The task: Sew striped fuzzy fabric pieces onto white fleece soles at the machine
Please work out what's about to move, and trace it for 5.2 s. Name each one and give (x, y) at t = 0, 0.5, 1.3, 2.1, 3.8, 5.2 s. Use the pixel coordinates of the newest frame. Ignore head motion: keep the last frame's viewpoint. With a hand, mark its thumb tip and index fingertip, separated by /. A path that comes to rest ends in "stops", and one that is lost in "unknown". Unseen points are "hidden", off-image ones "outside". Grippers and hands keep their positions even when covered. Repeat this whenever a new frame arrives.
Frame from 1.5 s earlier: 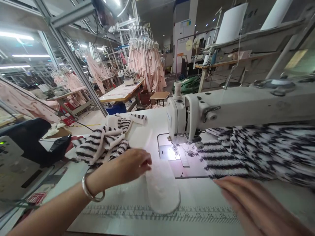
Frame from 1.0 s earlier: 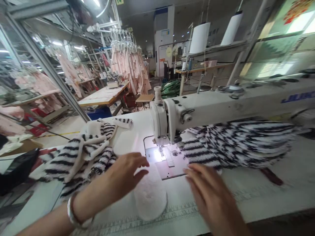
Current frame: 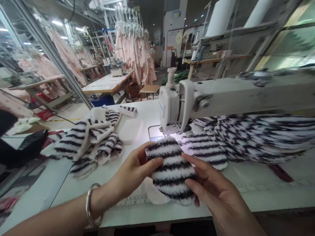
striped fuzzy fabric piece: (170, 169) (156, 172) (160, 174) (160, 174) (164, 170) (164, 156)
left hand: (164, 158)/(164, 149) (149, 163)/(149, 157) (157, 154)/(154, 156) (160, 157)/(157, 154) (155, 161)/(159, 150) (162, 163)/(170, 163)
right hand: (187, 175)/(181, 156) (169, 175)/(164, 165) (175, 185)/(165, 168) (173, 178)/(166, 168) unknown

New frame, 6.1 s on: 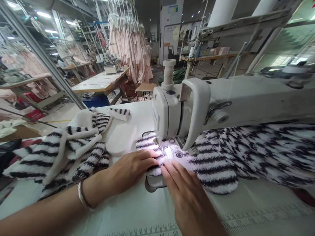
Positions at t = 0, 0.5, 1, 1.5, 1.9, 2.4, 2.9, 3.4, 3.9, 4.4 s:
striped fuzzy fabric piece: (150, 152) (149, 153) (151, 157) (153, 159) (156, 161) (158, 163) (157, 163) (157, 162) (155, 158) (151, 142)
left hand: (153, 166)/(164, 165) (157, 165)/(157, 159) (151, 166)/(158, 164) (149, 166)/(157, 166) (160, 173)/(165, 172) (161, 176)/(166, 170) (158, 186)/(162, 183) (156, 184)/(162, 183) (162, 181)/(167, 181) (153, 159)/(159, 157)
right hand: (181, 186)/(162, 168) (183, 172)/(164, 160) (184, 179)/(164, 164) (182, 179)/(162, 163) (184, 172)/(166, 162) (195, 183)/(170, 165) (202, 211)/(173, 180) (195, 208)/(168, 178) (191, 194)/(169, 174) (183, 174)/(165, 159)

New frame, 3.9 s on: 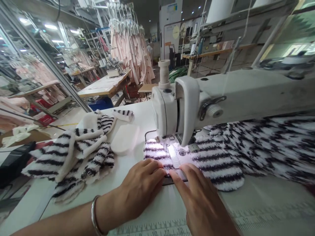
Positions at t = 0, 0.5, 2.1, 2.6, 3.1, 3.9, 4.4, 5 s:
white fleece sole: hidden hidden hidden outside (139, 230) hidden hidden hidden
striped fuzzy fabric piece: (157, 156) (152, 140) hidden outside hidden hidden outside (52, 147)
left hand: (165, 179)/(171, 179) (157, 157)/(162, 156) unknown
right hand: (195, 191)/(172, 172) (186, 172)/(168, 158) unknown

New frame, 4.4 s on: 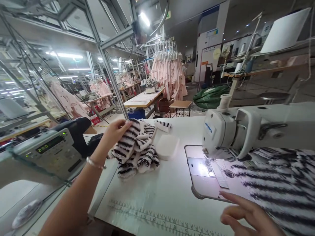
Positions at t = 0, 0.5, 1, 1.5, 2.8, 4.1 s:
striped fuzzy fabric piece: (127, 140) (162, 138) stops
white fleece sole: (166, 146) (166, 149) (206, 216) (206, 216) hidden hidden
striped fuzzy fabric piece: (278, 197) (278, 197) (289, 200) (235, 211) (204, 204) (196, 206)
left hand: (130, 124)/(129, 126) (168, 145)/(167, 145) (270, 227)/(259, 229) (234, 199)/(227, 190) (199, 176)/(193, 176) (196, 175)/(194, 175)

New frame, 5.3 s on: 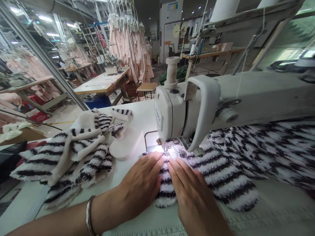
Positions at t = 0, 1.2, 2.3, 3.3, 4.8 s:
striped fuzzy fabric piece: (166, 182) (154, 153) (156, 160) (164, 165) (151, 142)
left hand: (159, 176)/(169, 160) (154, 168)/(166, 168) (161, 170)/(163, 169) (162, 173)/(168, 167) (159, 157)/(164, 154)
right hand: (185, 182)/(168, 163) (185, 189)/(165, 169) (191, 177)/(169, 164) (188, 175)/(170, 163) (190, 183)/(170, 165)

